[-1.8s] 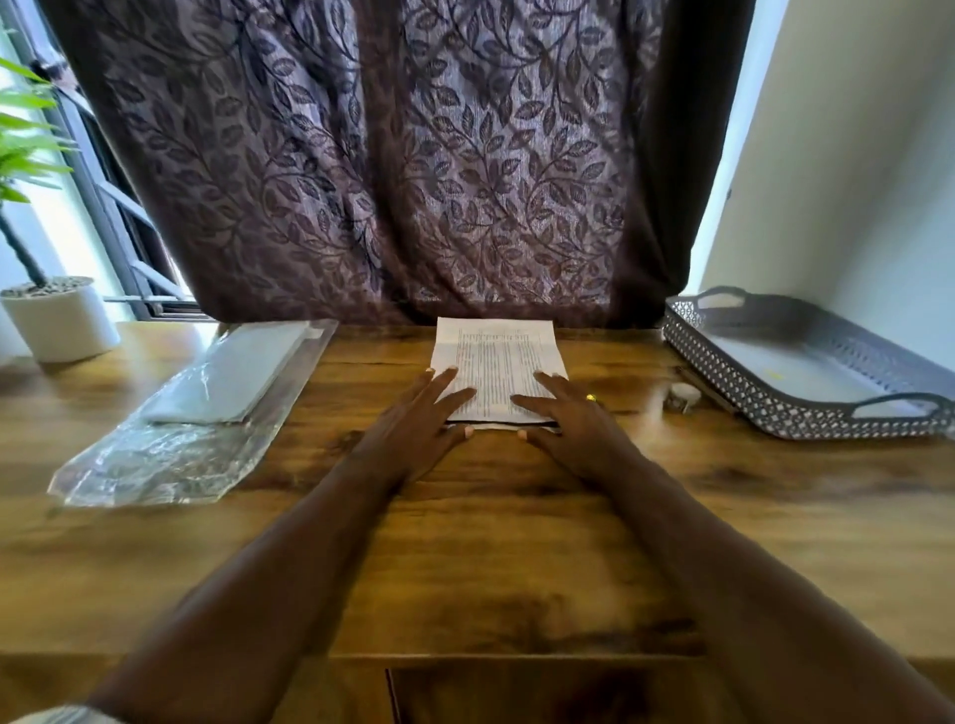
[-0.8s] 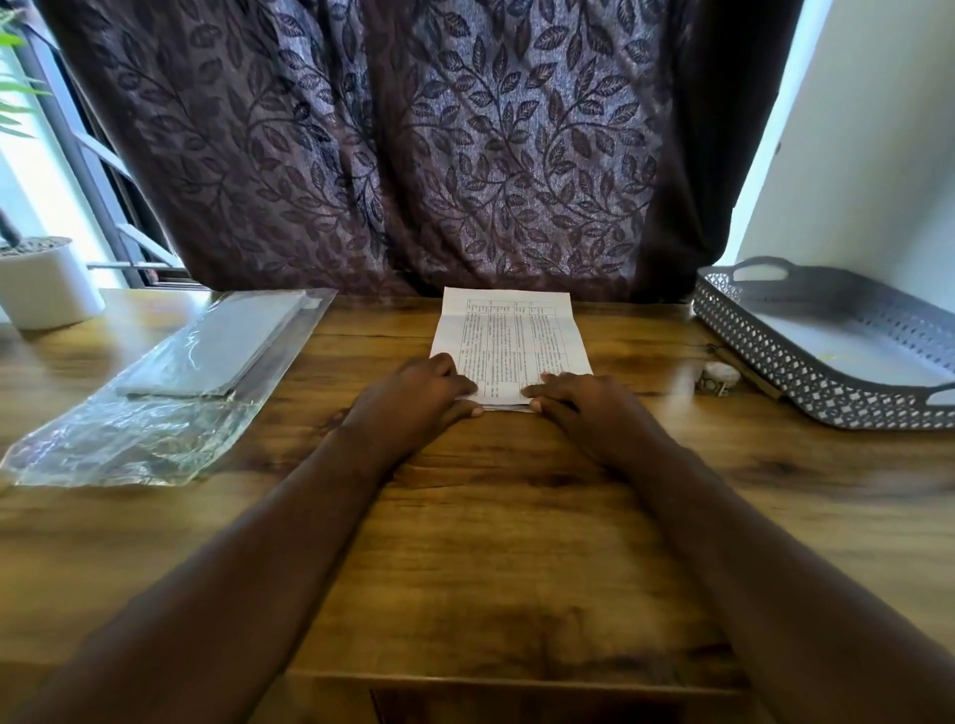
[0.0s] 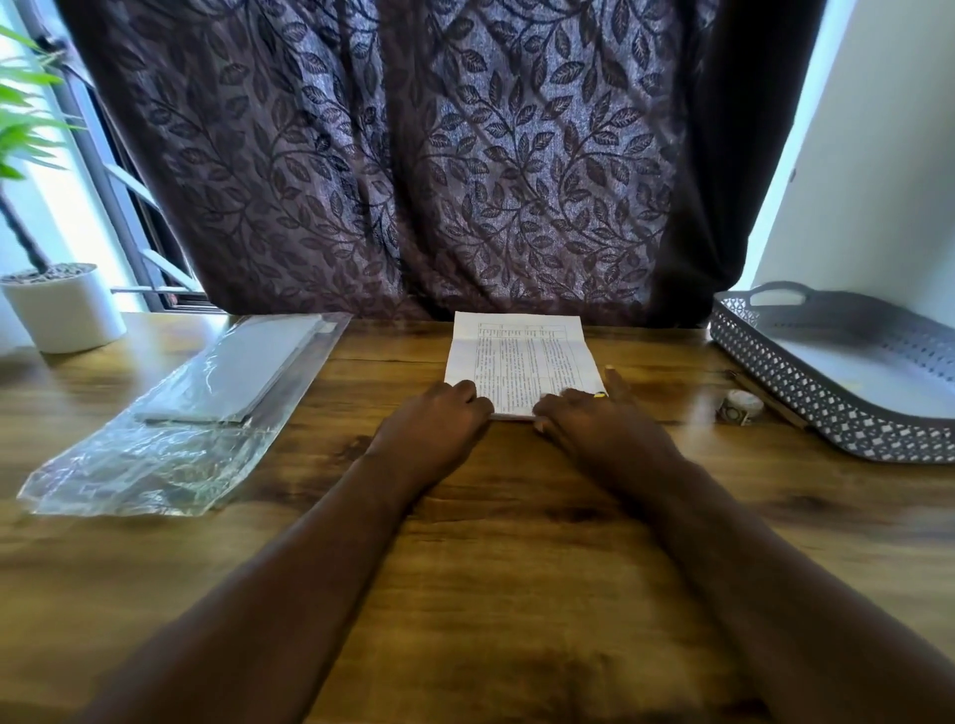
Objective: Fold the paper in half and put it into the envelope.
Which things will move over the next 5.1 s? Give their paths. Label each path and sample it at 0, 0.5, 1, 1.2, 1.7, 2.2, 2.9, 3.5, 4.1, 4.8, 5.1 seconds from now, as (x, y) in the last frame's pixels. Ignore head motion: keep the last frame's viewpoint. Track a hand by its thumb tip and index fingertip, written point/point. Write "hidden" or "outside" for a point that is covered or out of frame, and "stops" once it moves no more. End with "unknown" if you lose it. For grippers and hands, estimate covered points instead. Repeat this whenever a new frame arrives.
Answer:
white sheet printed with a text table: (522, 361) (517, 356) (523, 407) (521, 438) (533, 459) (534, 461) (538, 453) (530, 457) (533, 464) (553, 476) (545, 477)
left hand: (487, 418)/(489, 403) (495, 405)/(481, 404) (438, 368)/(448, 365) (447, 378)/(435, 363) (449, 366)/(408, 349) (454, 380)/(418, 344) (451, 367)/(433, 324) (438, 362)/(450, 353) (469, 372)/(473, 352) (501, 371)/(508, 366) (490, 371)/(497, 368)
right hand: (542, 422)/(542, 414) (526, 429)/(511, 408) (553, 497)/(511, 448) (571, 542)/(514, 484) (598, 395)/(597, 389) (597, 385)/(597, 394) (609, 369)/(609, 355) (602, 366)/(589, 358) (589, 376)/(587, 356) (515, 369)/(519, 374) (529, 364)/(530, 376)

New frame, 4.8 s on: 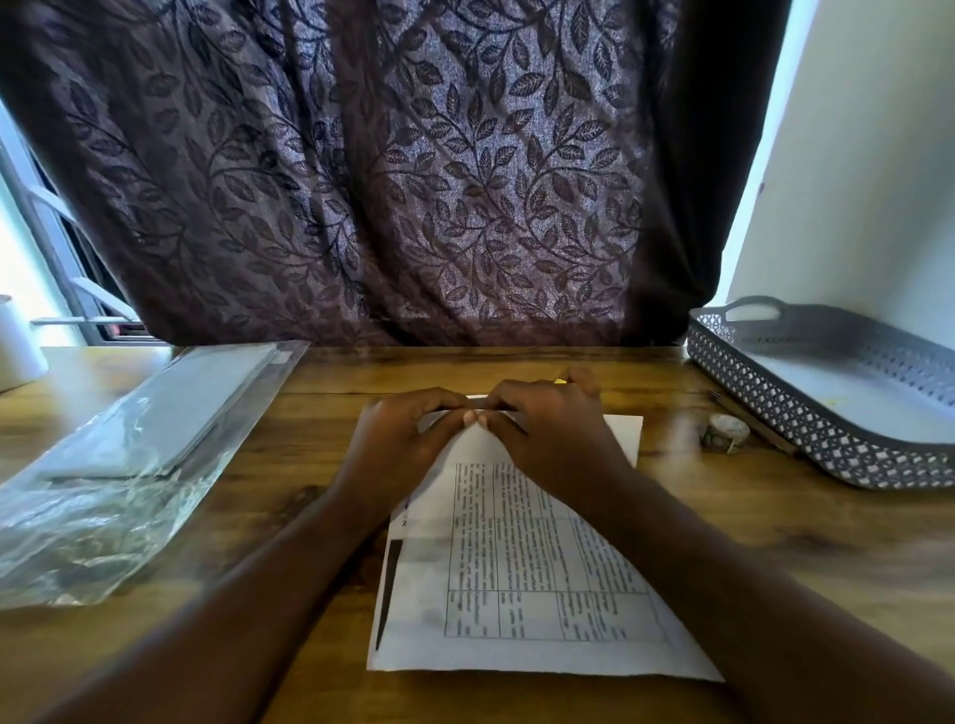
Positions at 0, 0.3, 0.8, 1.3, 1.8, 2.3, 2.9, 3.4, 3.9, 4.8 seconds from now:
white sheet printed with a text table: (530, 534) (521, 534) (504, 524) (486, 511) (453, 536) (490, 501) (495, 500) (505, 474) (510, 486) (504, 492)
left hand: (468, 411)/(475, 404) (456, 410)/(465, 407) (437, 403)/(441, 400) (435, 395)/(433, 377) (483, 407)/(488, 404) (410, 393)/(415, 398) (399, 387)/(403, 387) (411, 389)/(419, 389) (397, 401)/(419, 399) (454, 410)/(460, 405)
right hand: (484, 408)/(489, 413) (499, 402)/(502, 413) (548, 407)/(546, 407) (562, 400)/(560, 400) (521, 407)/(522, 407) (574, 395)/(574, 397) (574, 409)/(577, 403) (581, 403)/(579, 376) (589, 402)/(577, 399) (510, 403)/(503, 397)

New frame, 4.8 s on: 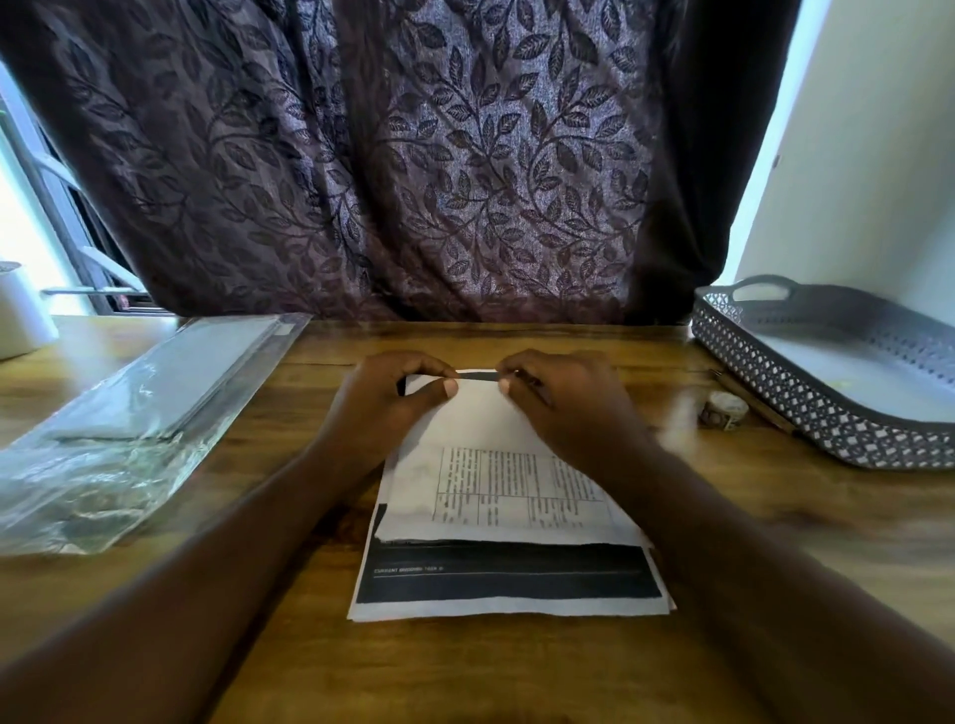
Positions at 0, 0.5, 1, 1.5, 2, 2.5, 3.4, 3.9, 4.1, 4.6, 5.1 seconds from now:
white sheet printed with a text table: (495, 464) (491, 463) (484, 442) (465, 456) (487, 423) (501, 417) (503, 402) (501, 409) (502, 413) (491, 430) (500, 414)
left hand: (449, 382)/(455, 377) (428, 383)/(434, 378) (415, 370)/(422, 360) (479, 388)/(484, 389) (398, 359)/(412, 367) (397, 354)/(407, 362) (410, 369)/(418, 354) (420, 379)/(422, 372) (424, 384)/(429, 367) (465, 390)/(469, 378) (432, 370)/(440, 369)
right hand: (504, 375)/(498, 371) (536, 390)/(559, 412) (568, 377)/(558, 380) (522, 380)/(523, 379) (580, 360)/(582, 363) (576, 360)/(575, 348) (584, 376)/(575, 353) (578, 384)/(568, 373) (572, 379)/(568, 351) (497, 388)/(497, 390) (575, 369)/(570, 379)

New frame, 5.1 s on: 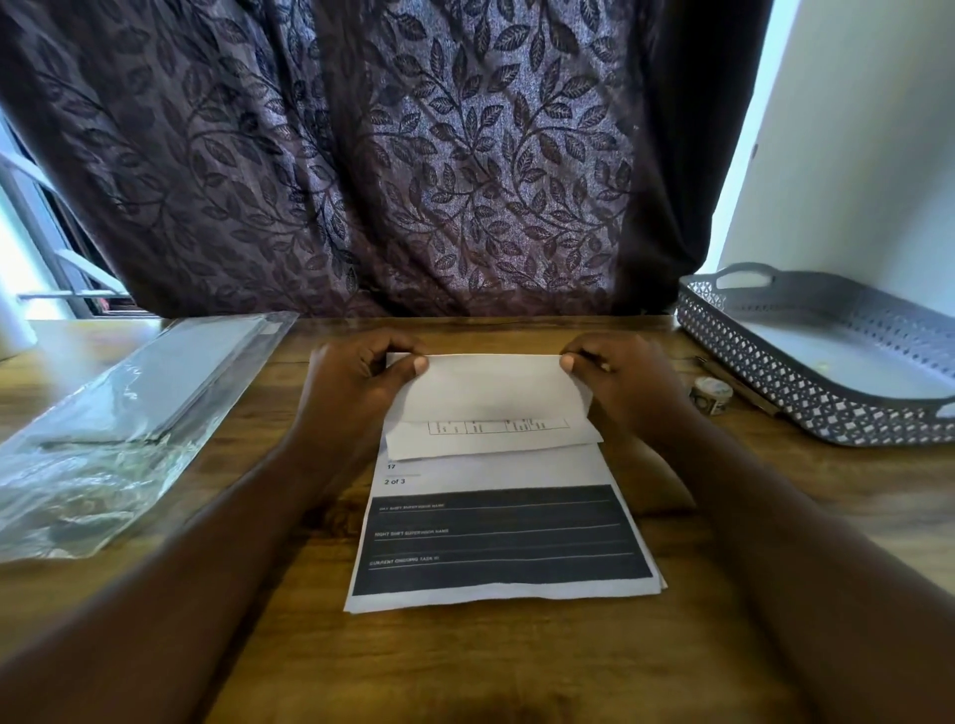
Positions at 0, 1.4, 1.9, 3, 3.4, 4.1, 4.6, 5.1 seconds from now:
white sheet printed with a text table: (492, 403) (477, 382) (481, 380) (480, 345) (493, 349) (572, 336) (532, 341) (482, 346)
left hand: (424, 360)/(432, 359) (416, 363)/(421, 365) (386, 354)/(398, 358) (384, 345)/(400, 336) (420, 363)/(423, 338) (481, 378)/(482, 339) (459, 370)/(461, 340) (405, 314)/(424, 308)
right hand: (566, 356)/(561, 366) (539, 345)/(540, 341) (571, 338)/(574, 339) (553, 354)/(557, 323) (569, 339)/(568, 325) (502, 364)/(482, 351) (599, 311)/(584, 313) (570, 329)/(552, 339)

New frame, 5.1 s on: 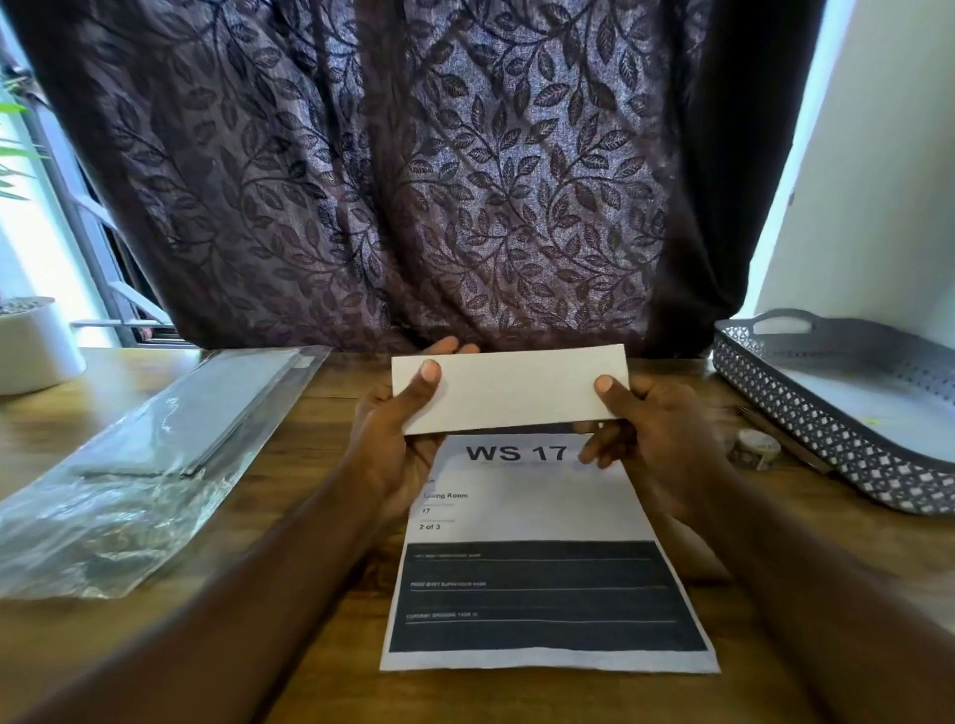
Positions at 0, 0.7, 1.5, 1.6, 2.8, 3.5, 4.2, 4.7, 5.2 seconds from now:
white sheet printed with a text table: (510, 388) (459, 380) (510, 405) (514, 428) (358, 498) stops
long white envelope: hidden hidden hidden hidden hidden hidden (132, 408) outside (73, 388)
clear plastic bag of envelopes: (155, 461) (155, 461) (155, 461) (155, 461) (105, 456) (144, 426) (113, 429) (70, 437) (103, 471)
left hand: (439, 360)/(457, 352) (479, 385)/(462, 358) (414, 383)/(413, 420) (425, 404)/(402, 443) (8, 556)/outside outside/(5, 505) outside/(14, 496) (12, 531)/(6, 516) (19, 522)/outside
right hand: (603, 376)/(583, 384) (554, 389)/(552, 373) (603, 387)/(604, 422) (600, 406)/(616, 441) (45, 569)/(45, 547) (105, 465)/(130, 459) (72, 484)/(69, 474) outside (28, 207)/(42, 192)

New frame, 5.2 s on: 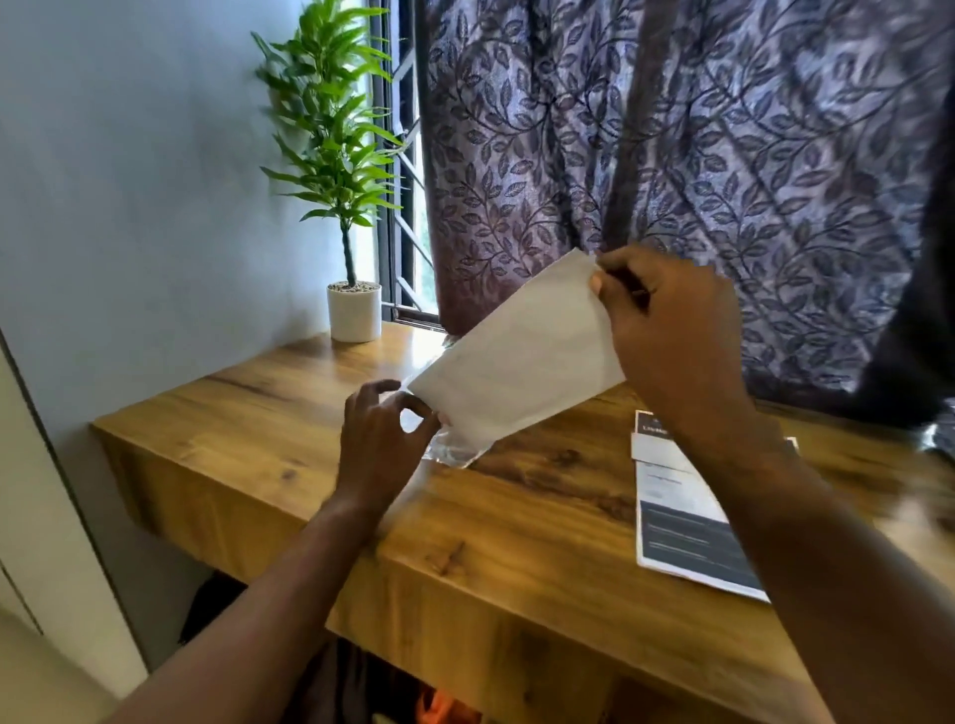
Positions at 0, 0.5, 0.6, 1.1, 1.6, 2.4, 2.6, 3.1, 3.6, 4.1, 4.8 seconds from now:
white sheet printed with a text table: (660, 451) (660, 451) (660, 451) (660, 451) (660, 451) (660, 451) (660, 451) (660, 451) (660, 451) (660, 451) (751, 471)
long white envelope: (522, 352) (616, 407) (642, 439) (635, 483) (655, 469) (669, 477) (669, 480) (661, 471) (693, 423) (670, 420) (652, 428)
left hand: (437, 420)/(424, 417) (602, 390)/(604, 391) (625, 386)/(627, 386) (689, 436)/(688, 427) (672, 402)/(657, 425) (714, 416)/(706, 425) (714, 418)/(709, 426) (720, 416)/(704, 427) (737, 497)/(736, 382) (694, 474)/(718, 365) (693, 478)/(686, 368)
right hand: (602, 272)/(593, 262) (695, 449)/(682, 416) (733, 449)/(708, 413) (762, 428)/(760, 415) (766, 455)/(772, 410) (779, 433)/(814, 442) (787, 428)/(795, 447) (761, 444)/(723, 451) (797, 413)/(743, 413) (872, 388)/(811, 404) (775, 494)/(787, 455)

